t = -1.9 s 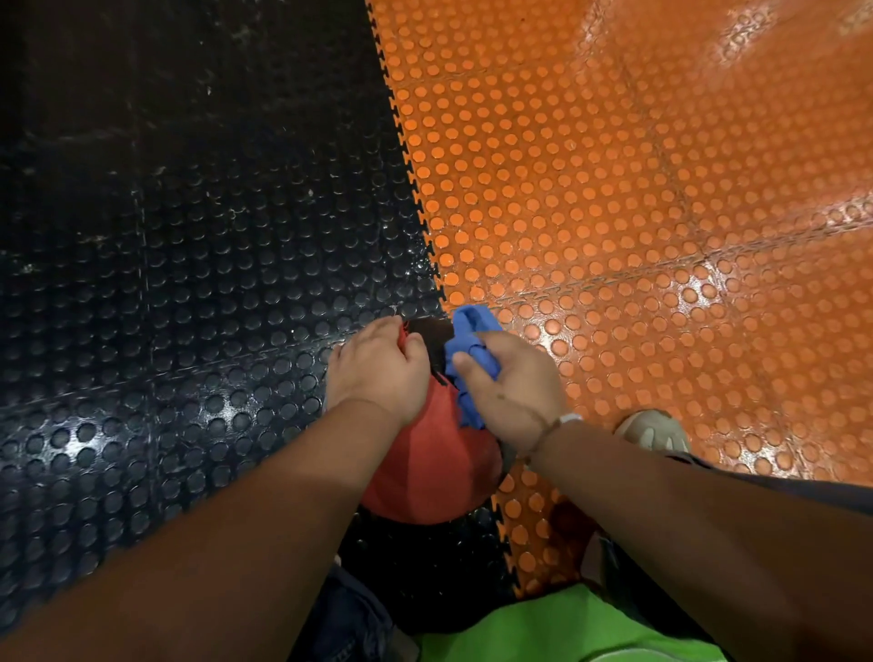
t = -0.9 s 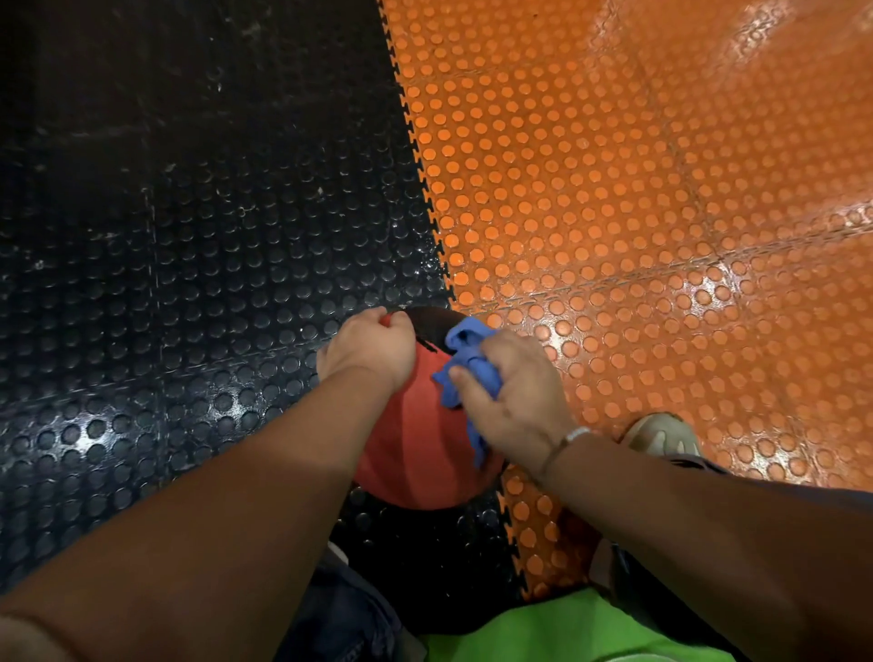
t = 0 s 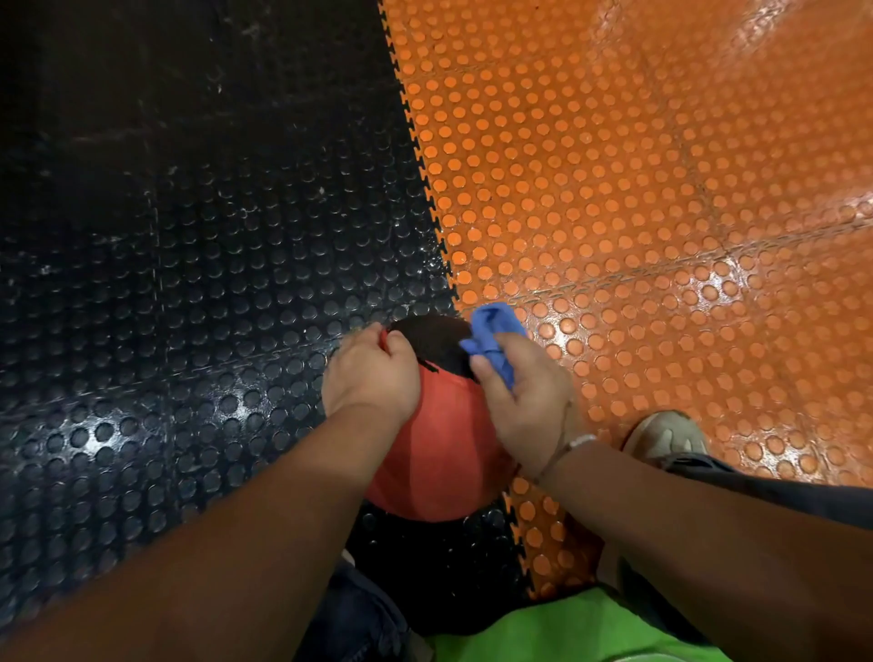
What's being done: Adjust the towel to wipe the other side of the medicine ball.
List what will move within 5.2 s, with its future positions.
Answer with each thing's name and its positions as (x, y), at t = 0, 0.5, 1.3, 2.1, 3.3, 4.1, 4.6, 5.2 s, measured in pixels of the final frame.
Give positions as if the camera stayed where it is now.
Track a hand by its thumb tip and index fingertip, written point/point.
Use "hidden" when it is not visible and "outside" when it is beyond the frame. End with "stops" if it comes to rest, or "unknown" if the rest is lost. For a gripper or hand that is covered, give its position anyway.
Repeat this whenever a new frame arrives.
red and black medicine ball: (431, 418) (449, 407) (436, 394) (431, 390) (451, 421) (469, 450) (464, 453) (464, 456)
blue towel: (492, 340) (476, 324) (536, 375) (486, 321) (525, 328) (536, 367) (473, 362) (543, 370)
left hand: (388, 327)/(375, 317) (423, 313)/(413, 319) (433, 300)/(425, 281) (395, 298)/(383, 288) (475, 351)/(464, 294) (467, 382)/(465, 368) (443, 405)/(448, 396) (443, 393)/(430, 371)
right hand: (478, 347)/(483, 348) (456, 338)/(465, 341) (522, 336)/(522, 341) (468, 330)/(468, 323) (506, 325)/(503, 334) (506, 364)/(498, 369) (461, 369)/(465, 364) (536, 367)/(539, 358)

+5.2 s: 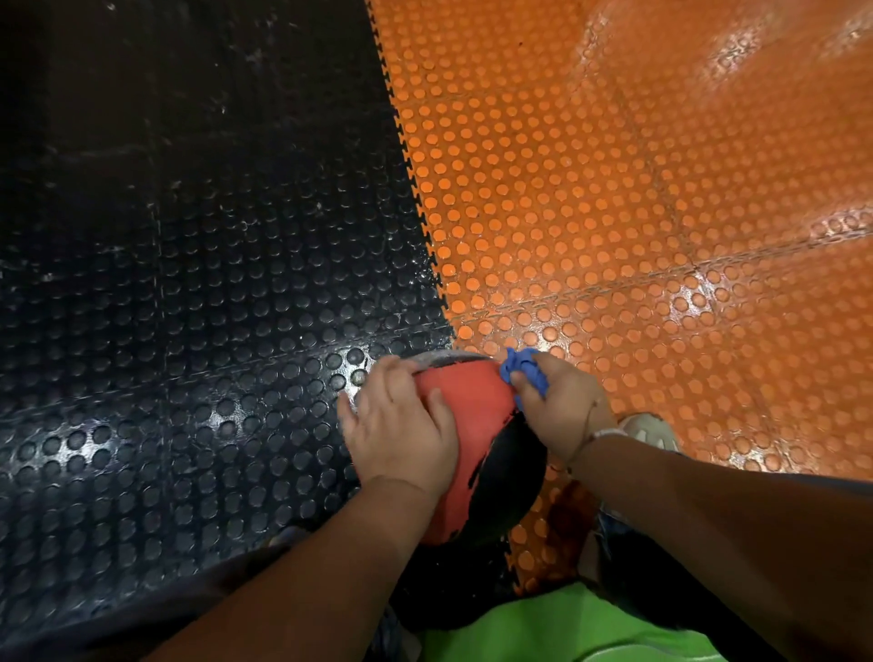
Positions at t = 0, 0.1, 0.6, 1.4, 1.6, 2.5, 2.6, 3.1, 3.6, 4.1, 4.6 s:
red and black medicine ball: (452, 449) (453, 450) (452, 457) (460, 468) (454, 470) (430, 455) (429, 457) (418, 459) (410, 459) (403, 461) (398, 457)
blue towel: (524, 371) (527, 376) (508, 364) (511, 377) (480, 384) (462, 363) (482, 365) (438, 352) (443, 357) (432, 369) (420, 363)
left hand: (433, 390)/(421, 371) (422, 383)/(382, 367) (432, 417)/(402, 381) (470, 433)/(458, 391) (460, 434)/(451, 390) (402, 370)/(387, 347) (406, 377)/(388, 352) (386, 377)/(377, 355) (371, 375)/(360, 364) (379, 392)/(369, 360) (367, 389)/(361, 361)
right hand: (518, 368)/(521, 361) (524, 369)/(530, 368) (495, 363)/(498, 372) (499, 357)/(503, 360) (464, 399)/(469, 382) (461, 369)/(451, 372) (476, 360)/(470, 365) (431, 362)/(422, 361) (437, 364)/(434, 363) (426, 379)/(421, 377) (413, 371)/(403, 363)

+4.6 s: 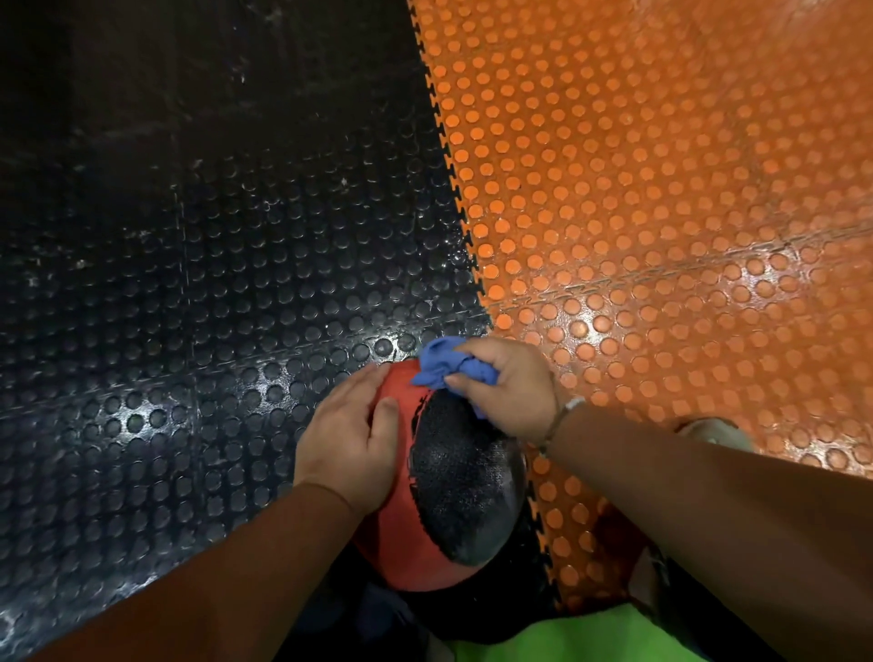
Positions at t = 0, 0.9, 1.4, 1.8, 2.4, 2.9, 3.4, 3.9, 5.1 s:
red and black medicine ball: (427, 472) (439, 470) (443, 469) (438, 456) (448, 421) (425, 416) (427, 420) (420, 418) (415, 435)
blue towel: (453, 366) (490, 366) (482, 364) (491, 346) (491, 337) (457, 351) (469, 323) (461, 335) (471, 327)
left hand: (391, 397)/(387, 360) (432, 385)/(425, 345) (424, 377)/(429, 354) (480, 399)/(465, 344) (437, 315)/(437, 311) (399, 307)/(396, 308) (444, 323)/(445, 298) (406, 330)/(414, 303) (387, 368)/(399, 331)
right hand: (444, 374)/(433, 366) (491, 369)/(482, 371) (483, 370)/(478, 361) (493, 344)/(487, 350) (486, 356)/(473, 343) (429, 381)/(420, 359) (478, 339)/(464, 329) (438, 364)/(435, 336) (452, 334)/(457, 352)

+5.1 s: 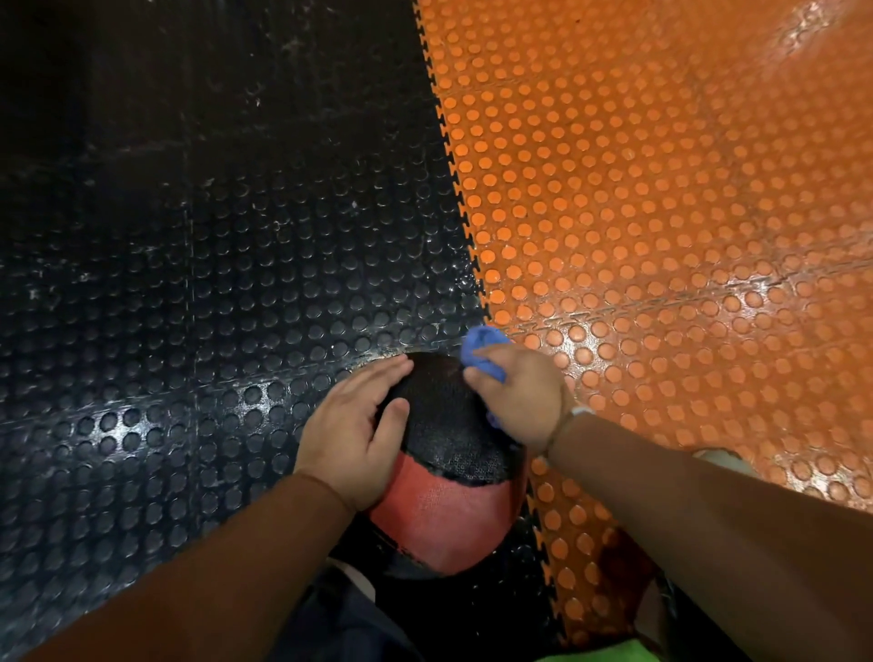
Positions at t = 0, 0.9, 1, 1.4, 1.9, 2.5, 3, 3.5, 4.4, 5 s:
red and black medicine ball: (428, 464) (427, 467) (428, 466) (426, 475) (407, 476) (409, 475) (419, 451) (439, 426) (461, 415) (461, 421)
blue towel: (484, 355) (501, 390) (506, 390) (537, 459) (504, 428) (480, 403) (515, 409) (502, 339) (539, 375) (561, 399)
left hand: (403, 395)/(413, 357) (409, 396)/(420, 358) (424, 392)/(430, 349) (436, 413)/(439, 367) (384, 417)/(396, 373) (376, 413)/(387, 370) (412, 356)/(408, 324) (416, 328)/(427, 312) (450, 321)/(442, 302) (441, 326)/(436, 306)
right hand: (465, 361)/(468, 379) (480, 358)/(490, 385) (490, 357)/(490, 383) (499, 382)/(488, 393) (491, 382)/(479, 380) (459, 379)/(451, 371) (500, 368)/(495, 362) (490, 350)/(473, 335) (514, 320)/(506, 324) (543, 336)/(536, 338)

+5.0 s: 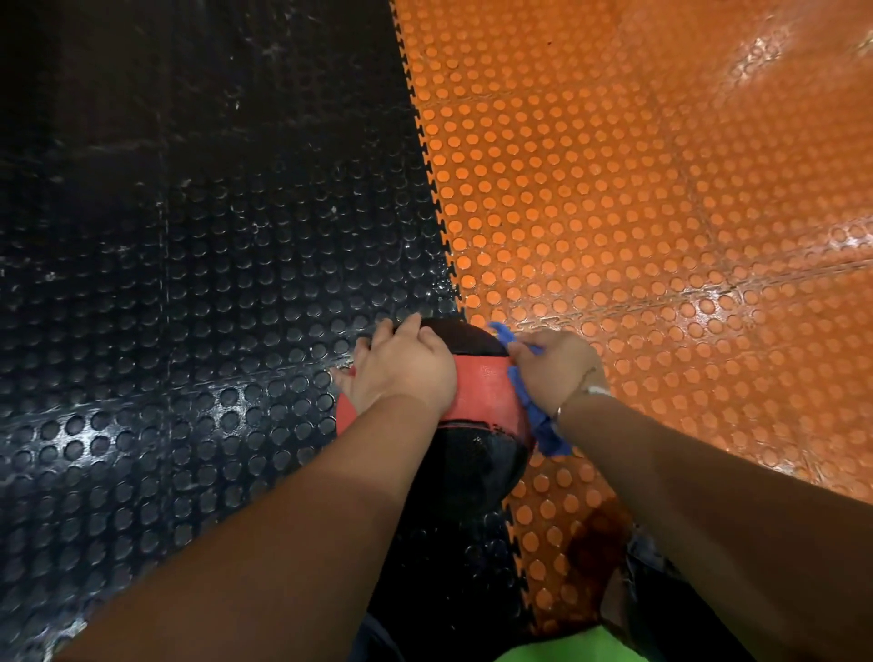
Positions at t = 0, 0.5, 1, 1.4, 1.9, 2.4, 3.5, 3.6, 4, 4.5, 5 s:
red and black medicine ball: (436, 418) (441, 420) (433, 407) (434, 413) (439, 410) (448, 395) (449, 399) (449, 398) (448, 397) (444, 397) (438, 397)
blue towel: (531, 396) (510, 375) (438, 330) (460, 343) (464, 339) (493, 333) (493, 339) (514, 347) (516, 356) (481, 329) (481, 347)
left hand: (419, 327)/(414, 308) (452, 335)/(453, 309) (396, 318)/(399, 300) (398, 329)/(398, 307) (424, 321)/(437, 301) (410, 312)/(407, 293) (445, 313)/(452, 288) (447, 317)/(454, 291) (443, 312)/(451, 288) (431, 311)/(439, 288) (400, 316)/(410, 296)
right hand: (513, 337)/(508, 339) (500, 319)/(493, 313) (434, 327)/(427, 332) (454, 337)/(447, 335) (453, 339)/(449, 320) (482, 327)/(478, 310) (474, 335)/(464, 330) (495, 321)/(488, 315) (491, 310)/(484, 307) (456, 330)/(454, 337) (468, 299)/(462, 297)

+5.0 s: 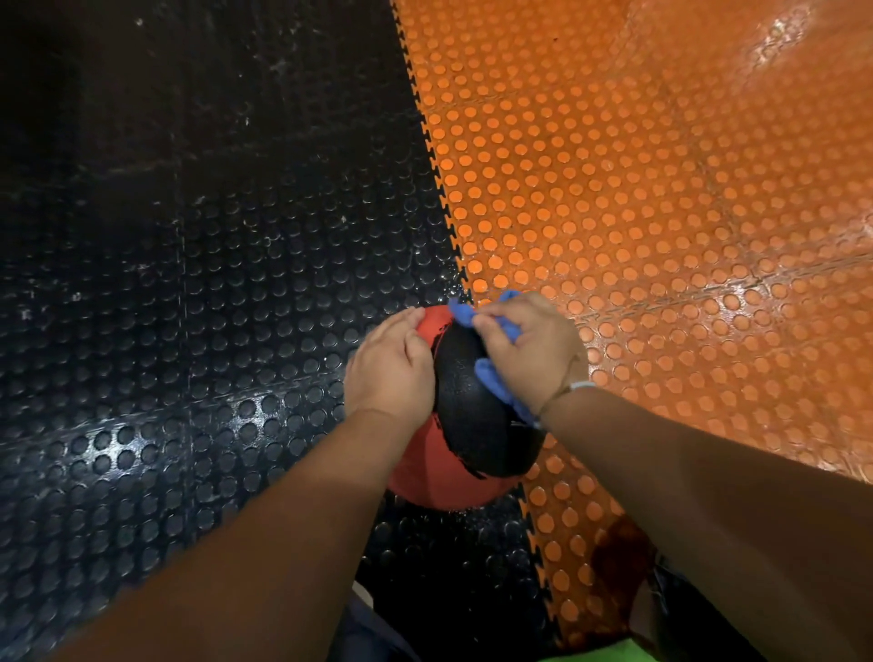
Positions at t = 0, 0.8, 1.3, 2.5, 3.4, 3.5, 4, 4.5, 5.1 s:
red and black medicine ball: (452, 407) (444, 425) (448, 428) (435, 441) (453, 472) (455, 476) (463, 484) (462, 491) (458, 479)
blue towel: (494, 355) (493, 365) (511, 393) (481, 374) (484, 404) (530, 417) (557, 440) (538, 413) (570, 446)
left hand: (410, 326)/(421, 305) (427, 351)/(423, 319) (431, 349)/(426, 318) (414, 379)/(402, 338) (429, 415)/(415, 374) (438, 424)/(425, 382) (465, 451)/(456, 407) (462, 464)/(456, 416) (451, 436)/(442, 393)
right hand: (478, 307)/(472, 304) (466, 324)/(462, 327) (486, 336)/(488, 350) (451, 385)/(472, 336) (471, 411)/(464, 397) (506, 366)/(500, 369) (526, 382)/(519, 397) (522, 395)/(511, 389) (541, 392)/(532, 403)

